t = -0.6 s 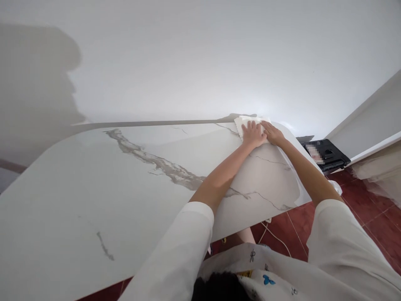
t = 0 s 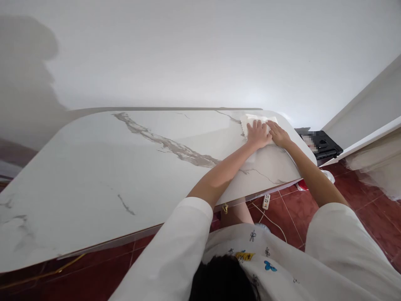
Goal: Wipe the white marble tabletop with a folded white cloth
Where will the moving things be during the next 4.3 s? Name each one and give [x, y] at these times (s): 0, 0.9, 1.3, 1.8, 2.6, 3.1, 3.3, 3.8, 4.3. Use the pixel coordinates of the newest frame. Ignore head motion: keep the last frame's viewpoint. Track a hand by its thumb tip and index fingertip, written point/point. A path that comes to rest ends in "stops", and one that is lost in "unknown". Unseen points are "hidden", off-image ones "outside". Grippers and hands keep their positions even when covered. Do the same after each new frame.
folded white cloth: [259, 129] [270, 162] [277, 153] [262, 132] [247, 114] [252, 115] [256, 118] [260, 133] [264, 151]
left hand: [270, 133]/[265, 125] [285, 170]/[278, 155] [290, 158]/[283, 145] [270, 132]/[270, 128] [256, 114]/[254, 111] [262, 116]/[260, 111] [265, 120]/[264, 117] [270, 137]/[268, 132] [275, 155]/[271, 147]
right hand: [271, 130]/[266, 123] [285, 162]/[276, 152] [290, 152]/[282, 143] [272, 130]/[267, 125] [259, 113]/[254, 109] [264, 115]/[260, 111] [268, 118]/[263, 115] [272, 134]/[267, 129] [276, 149]/[270, 143]

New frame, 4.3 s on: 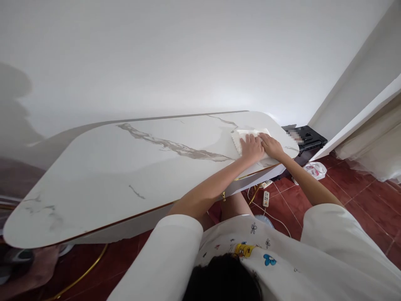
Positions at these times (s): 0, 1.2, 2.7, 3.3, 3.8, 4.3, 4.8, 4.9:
folded white cloth: [252, 144] [243, 123] [250, 124] [256, 143] [269, 143] [256, 126] [246, 121] [246, 119]
left hand: [261, 145]/[258, 140] [251, 125]/[248, 123] [258, 125]/[256, 121] [267, 145]/[263, 137] [279, 145]/[275, 136] [264, 127]/[263, 122] [255, 120]/[254, 117] [254, 119]/[252, 116]
right hand: [262, 140]/[257, 136] [253, 124]/[248, 120] [260, 124]/[256, 121] [268, 141]/[261, 136] [279, 141]/[274, 136] [267, 125]/[262, 121] [257, 120]/[252, 116] [256, 118]/[251, 114]

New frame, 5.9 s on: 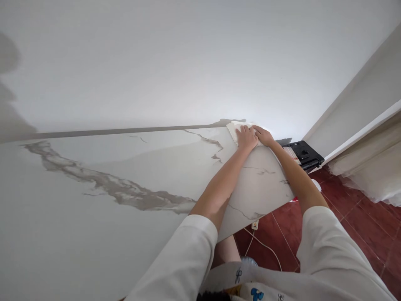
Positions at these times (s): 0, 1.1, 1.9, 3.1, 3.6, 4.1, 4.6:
folded white cloth: [243, 133] [266, 166] [132, 246] outside outside [32, 146] [38, 161]
left hand: [254, 134]/[251, 129] [278, 170]/[273, 161] [136, 262]/[148, 223] outside outside [22, 146]/[49, 136] [28, 166]/[54, 151]
right hand: [257, 133]/[251, 127] [280, 166]/[273, 157] [152, 241]/[151, 217] outside outside [44, 142]/[52, 139] [50, 161]/[56, 154]

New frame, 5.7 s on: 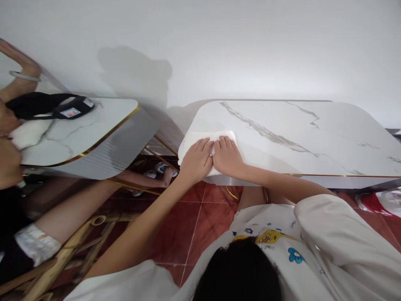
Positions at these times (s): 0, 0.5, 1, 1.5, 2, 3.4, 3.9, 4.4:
folded white cloth: [208, 150] [231, 134] [228, 110] [230, 103] [241, 104] [237, 152] [249, 123] [246, 106]
left hand: [210, 156]/[214, 143] [230, 139]/[234, 131] [227, 113]/[230, 108] [230, 103]/[233, 100] [241, 106]/[245, 103] [240, 158]/[242, 146] [253, 127]/[254, 122] [249, 108]/[251, 105]
right hand: [214, 152]/[215, 143] [236, 136]/[234, 132] [233, 110]/[231, 109] [236, 101]/[234, 101] [247, 105]/[245, 103] [246, 155]/[243, 145] [257, 125]/[254, 122] [254, 106]/[250, 104]

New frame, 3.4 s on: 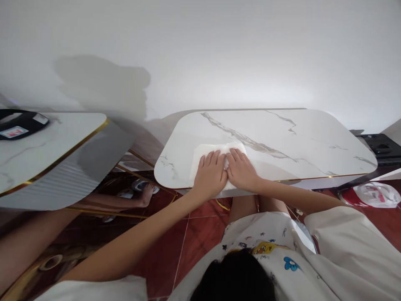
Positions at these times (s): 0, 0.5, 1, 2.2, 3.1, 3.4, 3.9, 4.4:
folded white cloth: [220, 163] [231, 133] [228, 116] [239, 118] [232, 146] [232, 158] [249, 159] [243, 135]
left hand: [222, 169]/[224, 156] [235, 136]/[236, 131] [230, 117]/[233, 114] [240, 120]/[242, 115] [233, 149]/[236, 140] [234, 162]/[235, 150] [253, 162]/[254, 156] [244, 134]/[247, 131]
right hand: [229, 166]/[225, 156] [240, 134]/[236, 131] [236, 115]/[232, 114] [245, 119]/[242, 114] [238, 146]/[236, 139] [241, 158]/[237, 149] [259, 159]/[255, 150] [250, 132]/[246, 130]

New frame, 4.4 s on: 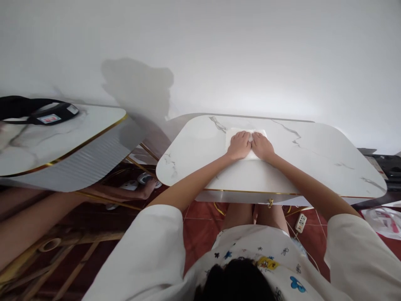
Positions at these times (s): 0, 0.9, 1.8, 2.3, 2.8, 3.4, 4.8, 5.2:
folded white cloth: [247, 142] [244, 120] [254, 128] [249, 142] [247, 170] [260, 152] [255, 120] [262, 123]
left hand: [247, 141]/[251, 139] [246, 119]/[248, 119] [254, 128]/[258, 126] [250, 142]/[253, 136] [247, 172]/[250, 160] [263, 153]/[265, 146] [261, 119]/[261, 118] [266, 124]/[267, 121]
right hand: [254, 140]/[250, 138] [250, 117]/[248, 119] [260, 127]/[258, 125] [255, 142]/[254, 136] [254, 171]/[253, 159] [269, 151]/[266, 144] [263, 118]/[259, 118] [269, 123]/[266, 120]

